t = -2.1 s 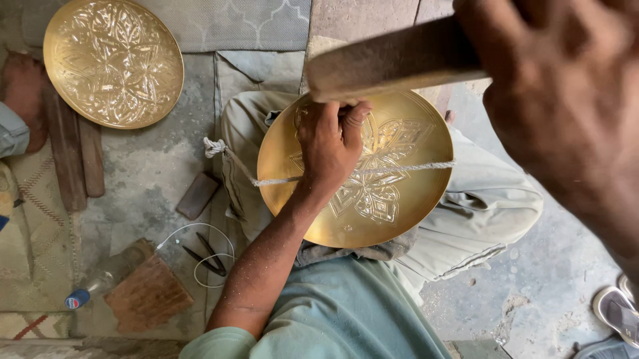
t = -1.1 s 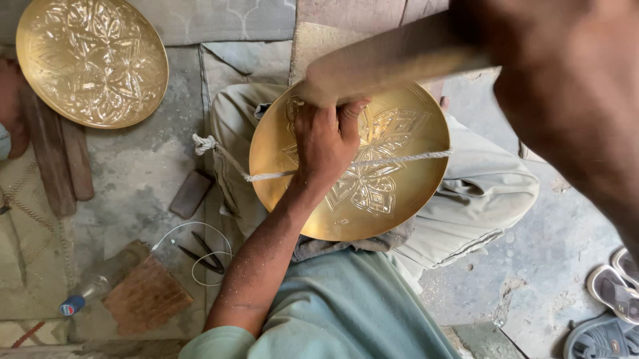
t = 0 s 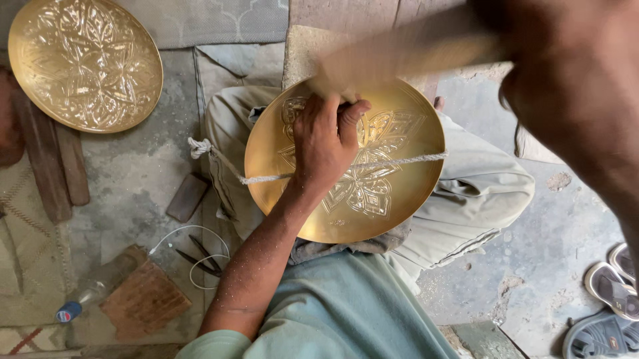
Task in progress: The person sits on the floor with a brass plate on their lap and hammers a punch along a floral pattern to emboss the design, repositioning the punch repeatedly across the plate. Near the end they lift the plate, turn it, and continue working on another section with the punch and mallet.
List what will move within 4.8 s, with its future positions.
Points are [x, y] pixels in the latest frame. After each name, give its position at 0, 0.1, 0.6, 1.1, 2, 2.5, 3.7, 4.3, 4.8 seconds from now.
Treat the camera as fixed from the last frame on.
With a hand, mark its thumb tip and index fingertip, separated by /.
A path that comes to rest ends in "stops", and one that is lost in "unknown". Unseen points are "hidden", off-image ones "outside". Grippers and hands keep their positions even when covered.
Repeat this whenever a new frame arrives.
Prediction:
wooden mallet stick: [439, 44] [447, 28] [450, 39] [450, 45] [456, 46] [456, 57] [530, 54] [503, 62] [486, 67]
small engraving punch: [349, 96] [348, 94] [351, 98] [355, 103] [355, 103] [357, 109] [356, 109] [361, 112] [363, 117]
left hand: [368, 103]/[352, 94] [369, 104]/[353, 98] [370, 105]/[356, 97] [371, 108]/[356, 104] [374, 115]/[359, 110] [374, 117]/[360, 109] [370, 122]/[358, 105] [371, 126]/[361, 110] [366, 130]/[363, 111]
right hand: [527, 29]/[510, 18] [524, 37]/[508, 19] [527, 40]/[505, 22] [531, 52]/[524, 51] [522, 65]/[516, 58] [522, 72]/[517, 68] [511, 68]/[508, 79] [520, 89]/[519, 85] [523, 86]/[522, 89]

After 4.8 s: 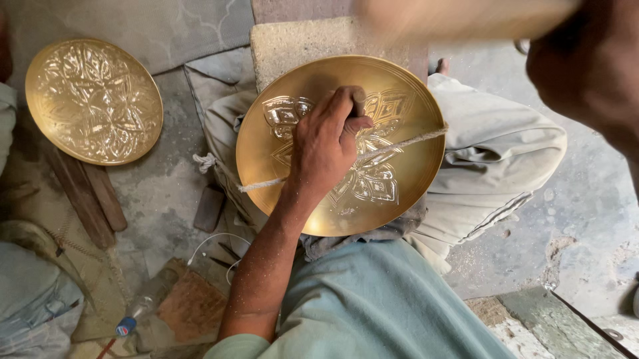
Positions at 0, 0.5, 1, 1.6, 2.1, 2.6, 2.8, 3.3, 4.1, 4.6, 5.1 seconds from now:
wooden mallet stick: [489, 16] [466, 89] [508, 163] [563, 124] [541, 67] [484, 70] [477, 64] [553, 53] [565, 43] [508, 17] [459, 52]
small engraving punch: [358, 102] [346, 118] [312, 86] [370, 65] [363, 62] [361, 64] [364, 64] [350, 65] [344, 69] [337, 72] [332, 78]
left hand: [365, 115]/[357, 96] [352, 118]/[346, 109] [335, 96]/[312, 65] [347, 78]/[365, 51] [349, 79]/[362, 51] [344, 83]/[355, 57] [341, 80]/[355, 56] [345, 86]/[346, 54] [338, 91]/[337, 60] [337, 92]/[335, 62] [331, 93]/[334, 64]
right hand: [538, 28]/[536, 32] [543, 89]/[527, 63] [480, 187]/[496, 183] [518, 136]/[557, 121] [511, 99]/[556, 49] [527, 103]/[516, 58] [529, 97]/[513, 58] [527, 92]/[531, 47] [511, 85]/[547, 23] [510, 70]/[491, 46] [513, 47]/[492, 13]

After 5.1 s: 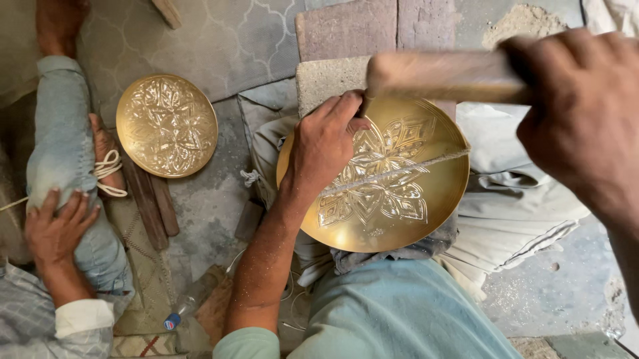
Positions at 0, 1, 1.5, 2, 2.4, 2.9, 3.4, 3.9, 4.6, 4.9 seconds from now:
wooden mallet stick: [484, 77] [565, 30] [506, 26] [460, 64] [537, 32] [456, 47] [492, 34] [494, 72] [480, 25] [464, 34]
small engraving punch: [364, 103] [361, 104] [358, 107] [354, 110] [354, 114] [352, 120] [348, 122] [357, 123] [349, 125] [347, 126]
left hand: [363, 116]/[366, 90] [367, 122]/[358, 95] [363, 123]/[355, 98] [359, 123]/[350, 97] [360, 126]/[351, 109] [362, 129]/[351, 113] [360, 131]/[350, 117] [363, 132]/[356, 116] [356, 133]/[349, 121] [357, 134]/[349, 127]
right hand: [540, 71]/[514, 42] [529, 61]/[527, 1] [506, 74]/[497, 11] [503, 74]/[479, 46] [497, 73]/[500, 23] [508, 70]/[494, 38] [519, 66]/[518, 28] [514, 67]/[490, 42] [488, 69]/[477, 31] [487, 66]/[463, 40]

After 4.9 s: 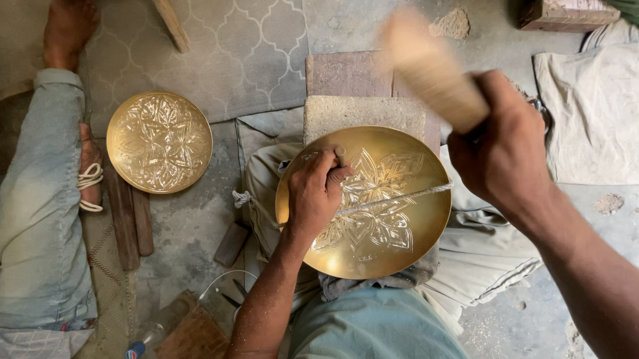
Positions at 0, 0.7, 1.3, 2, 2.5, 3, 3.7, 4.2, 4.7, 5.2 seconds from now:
wooden mallet stick: [449, 88] [468, 119] [459, 146] [482, 133] [467, 123] [453, 86] [532, 246] [533, 239] stops
small engraving punch: [340, 157] [336, 163] [341, 159] [347, 155] [348, 147] [344, 152] [234, 222] [261, 217] [256, 216] [304, 164]
left hand: [349, 165]/[342, 157] [348, 167]/[340, 158] [345, 161]/[328, 143] [352, 157]/[350, 143] [353, 157]/[346, 144] [351, 160]/[344, 149] [250, 220]/[236, 215] [276, 217]/[265, 211] [271, 216]/[259, 209] [321, 169]/[308, 154]
right hand: [467, 116]/[448, 92] [448, 119]/[439, 101] [460, 136]/[461, 116] [488, 126]/[481, 105] [466, 122]/[461, 114] [469, 119]/[457, 101] [503, 233]/[512, 231] [502, 224]/[506, 220] stops

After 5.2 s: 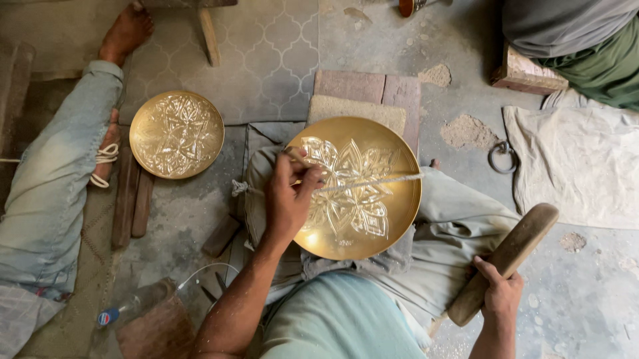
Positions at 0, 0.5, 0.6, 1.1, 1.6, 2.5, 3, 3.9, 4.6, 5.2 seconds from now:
wooden mallet stick: [503, 263] [494, 200] [482, 153] [386, 100] [389, 95] [380, 92] [384, 116] [386, 93] [423, 132] [424, 155]
small engraving punch: [303, 163] [339, 144] [340, 143] [344, 145] [346, 149] [347, 157] [350, 162] [354, 167] hidden hidden
left hand: [317, 168]/[307, 155] [351, 151]/[343, 143] [353, 151]/[343, 141] [357, 153]/[346, 152] [360, 156]/[350, 157] [362, 164]/[352, 160] [364, 168]/[356, 167] [367, 174]/[357, 170] [371, 180]/[363, 182] [355, 170]/[347, 169]
right hand: [477, 248]/[481, 246] [460, 216]/[483, 206] [457, 184]/[487, 157] [424, 118]/[411, 82] [428, 107]/[407, 73] [430, 109]/[412, 78] [413, 116]/[394, 83] [405, 116]/[405, 93] [411, 132]/[412, 122] [429, 154]/[426, 141]

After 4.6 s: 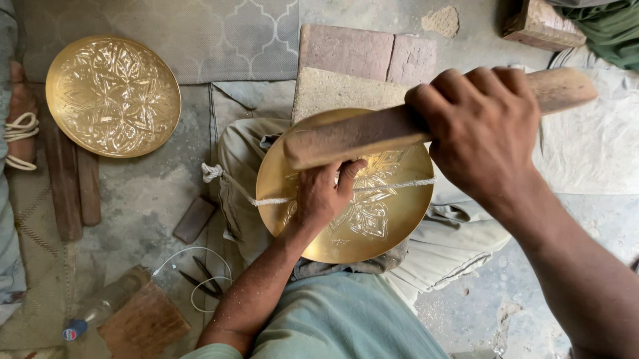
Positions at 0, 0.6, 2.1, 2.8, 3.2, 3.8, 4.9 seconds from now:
wooden mallet stick: [434, 118] [431, 143] [442, 120] [426, 144] [435, 125] [415, 147] [473, 116]
small engraving punch: hidden hidden [353, 125] [343, 127] [346, 130] [336, 131] [339, 131]
left hand: [364, 162]/[355, 161] [347, 152]/[338, 149] [347, 142]/[351, 122] [334, 141]/[347, 118] [341, 145]/[348, 123] [334, 140]/[340, 121] [333, 146]/[340, 126]
right hand: [419, 114]/[423, 104] [436, 142]/[435, 126] [427, 164]/[451, 160] [441, 170]/[455, 146] [441, 174]/[463, 147] [437, 174]/[454, 140] [447, 161]/[466, 132]

